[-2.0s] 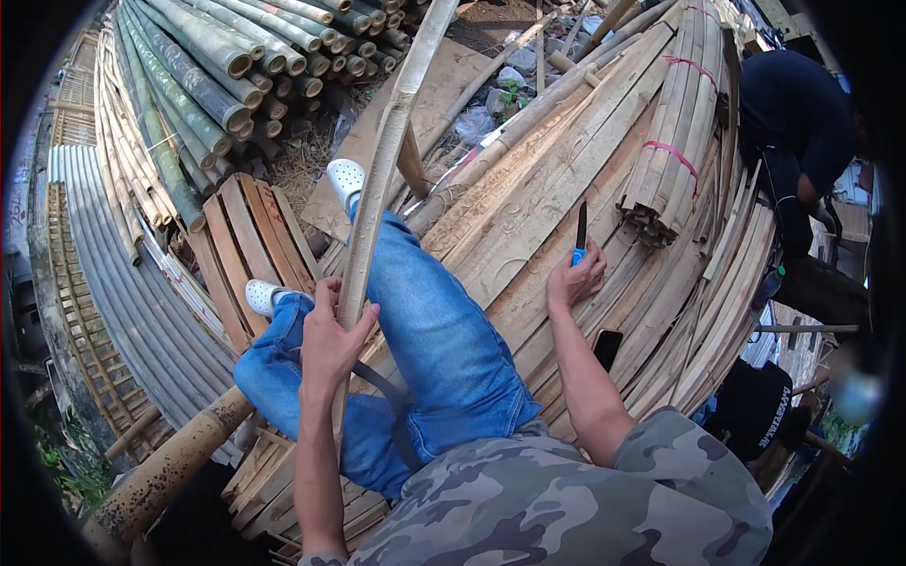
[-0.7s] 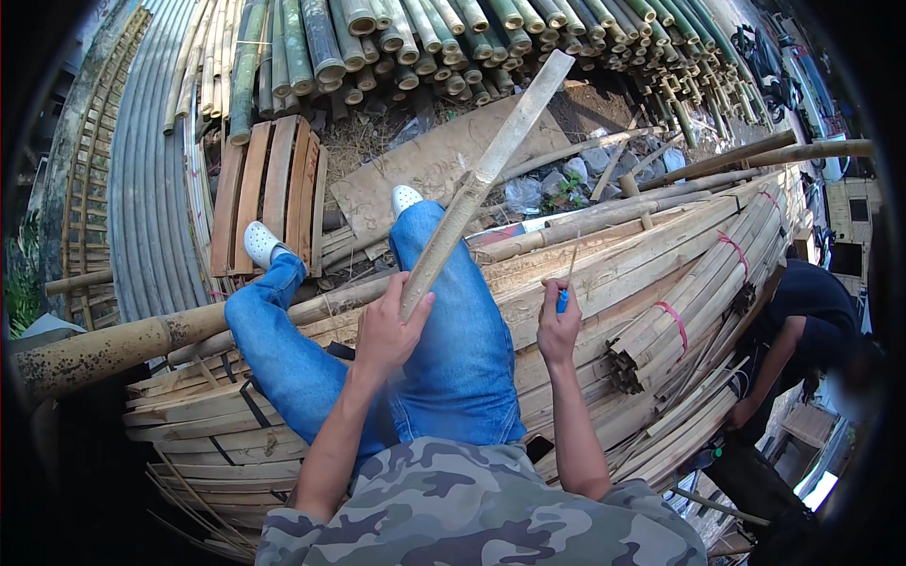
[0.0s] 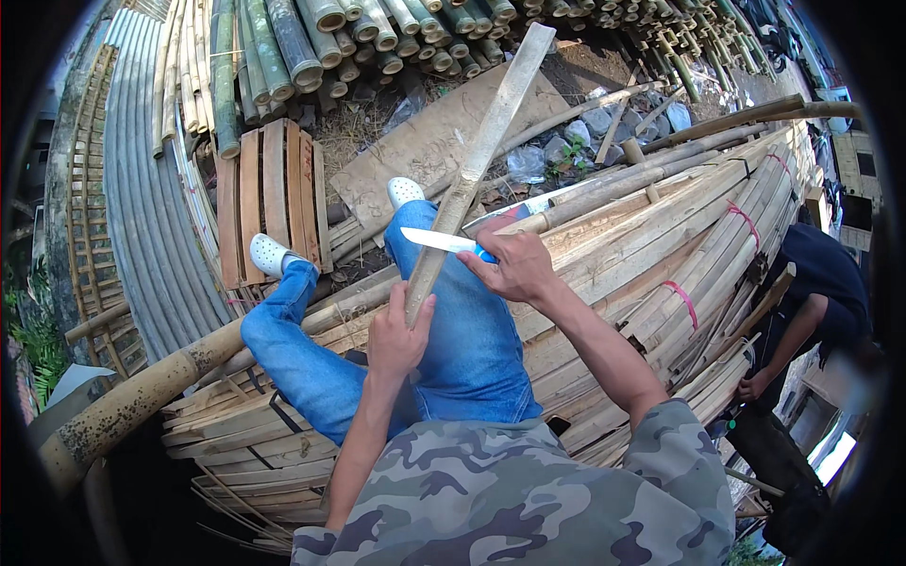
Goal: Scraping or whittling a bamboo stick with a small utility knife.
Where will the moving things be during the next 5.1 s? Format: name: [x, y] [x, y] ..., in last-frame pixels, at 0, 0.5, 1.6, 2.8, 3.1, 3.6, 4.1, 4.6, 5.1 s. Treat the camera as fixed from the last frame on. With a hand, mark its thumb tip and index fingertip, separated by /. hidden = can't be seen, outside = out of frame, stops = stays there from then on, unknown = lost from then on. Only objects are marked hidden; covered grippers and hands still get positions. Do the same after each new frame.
split bamboo strip: [432, 259] [426, 260] [422, 264] [430, 271] [433, 276] stops
blue-handled knife: [464, 246] [478, 219] [495, 170] [502, 158] [504, 177] [477, 213] [513, 166] [499, 182] [491, 193]
left hand: [432, 299]/[414, 287] [429, 295]/[412, 285] [422, 304]/[405, 292] [424, 322]/[403, 311] stops
right hand: [460, 260]/[487, 261] [464, 248]/[494, 253] [508, 181]/[517, 204] [514, 158]/[517, 183] [517, 176]/[520, 192] [502, 202]/[502, 229] [508, 191]/[515, 227] [506, 195]/[504, 217] [507, 196]/[501, 212]

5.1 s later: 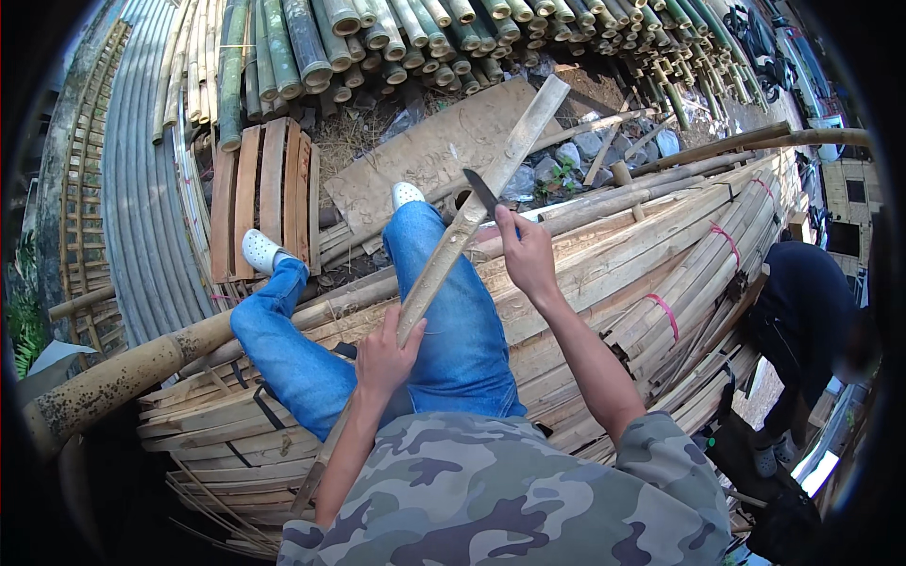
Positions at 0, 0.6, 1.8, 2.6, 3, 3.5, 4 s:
split bamboo strip: [429, 282] [430, 284] [431, 265] [418, 261] [422, 268] stops
blue-handled knife: [488, 200] [566, 159] [469, 217] [456, 227] [461, 230] [459, 230] [567, 158]
right hand: [504, 203]/[496, 218] [566, 177]/[557, 214] [482, 247]/[470, 221] [471, 255]/[457, 230] [479, 259]/[464, 230] [458, 245]/[474, 260] [573, 185]/[551, 210]

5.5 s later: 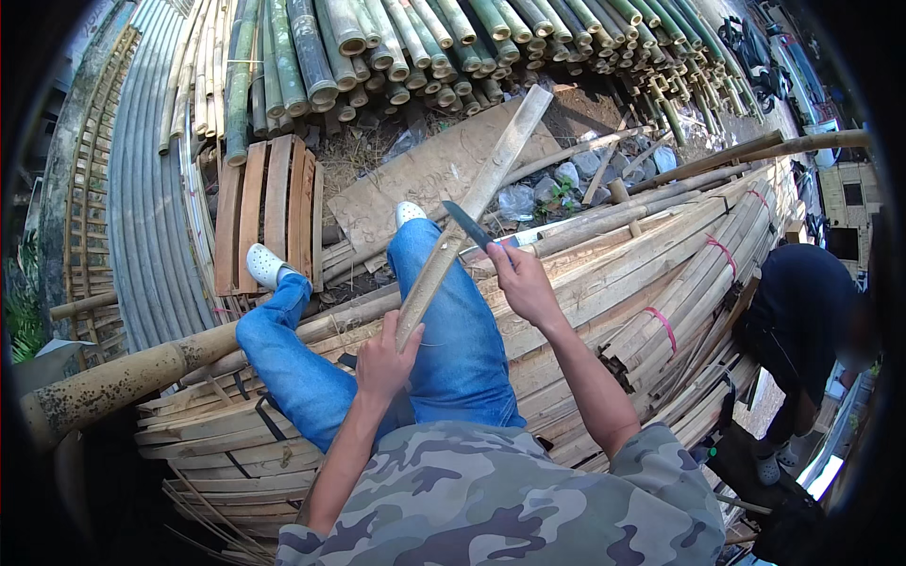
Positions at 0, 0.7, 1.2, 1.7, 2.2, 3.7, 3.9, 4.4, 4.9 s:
split bamboo strip: [428, 284] [428, 284] [427, 284] [429, 287] [430, 291] [309, 149] [283, 161] [346, 201] [371, 235]
blue-handled knife: [481, 238] [546, 186] [469, 245] [491, 204] [541, 203] [504, 286] [504, 284] [505, 270] [501, 263]
left hand: [420, 326]/[400, 312] [423, 326]/[402, 313] [420, 326]/[400, 311] [424, 326]/[403, 311] [426, 327]/[405, 314] [312, 176]/[297, 175] [289, 195]/[276, 194] [352, 246]/[334, 240] [379, 281]/[355, 273]
right hand: [517, 223]/[516, 252] [550, 211]/[542, 240] [493, 232]/[501, 246] [497, 218]/[507, 233] [550, 221]/[552, 247] [512, 294]/[519, 296] [510, 291]/[517, 292] [508, 278]/[516, 279] [511, 273]/[517, 276]

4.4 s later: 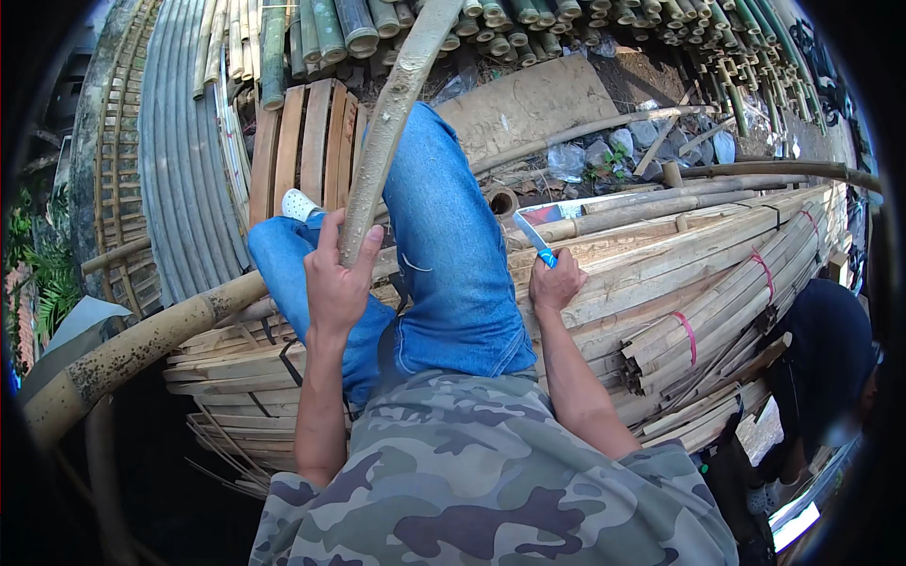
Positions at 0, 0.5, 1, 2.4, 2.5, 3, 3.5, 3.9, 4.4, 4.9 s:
split bamboo strip: [371, 177] [397, 211] [391, 183] [419, 163] [427, 163] [430, 192] stops
blue-handled knife: [539, 245] [536, 238] [531, 249] [539, 251] [542, 249] [523, 160] [493, 148] [542, 93] [479, 158] [558, 73]
left hand: [375, 226]/[357, 215] [401, 260]/[379, 247] [394, 231]/[371, 223] [401, 224]/[385, 212] [417, 207]/[392, 187] [414, 231]/[396, 209] [416, 232]/[400, 217] stops
right hand: [542, 254]/[550, 257] [545, 250]/[551, 253] [539, 258]/[545, 262] [542, 260]/[550, 261] [546, 258]/[553, 261] [532, 172]/[531, 180] [503, 146]/[526, 154] [529, 110]/[550, 132] [493, 149]/[515, 151] [542, 87]/[556, 99]

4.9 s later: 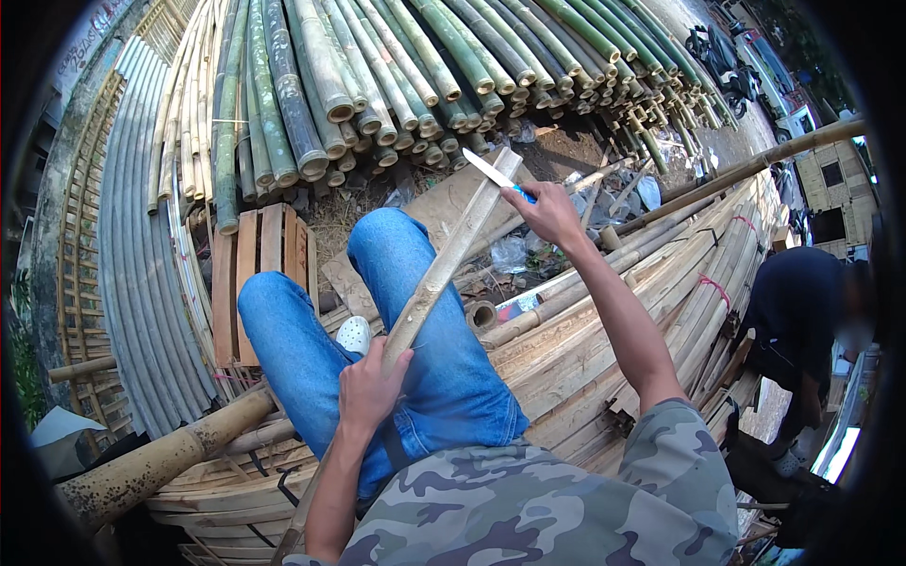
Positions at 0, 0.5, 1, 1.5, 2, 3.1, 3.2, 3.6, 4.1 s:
blue-handled knife: [505, 183] [475, 238] [500, 216] [515, 161] [520, 147] [508, 163] [508, 164] [509, 168] [489, 204]
right hand: [495, 200]/[505, 207] [485, 232]/[499, 238] [503, 219]/[516, 236] [518, 170]/[523, 190] [526, 151]/[532, 173] [517, 165]/[521, 192] [518, 168]/[519, 195] [517, 176]/[516, 203] [500, 204]/[507, 232]

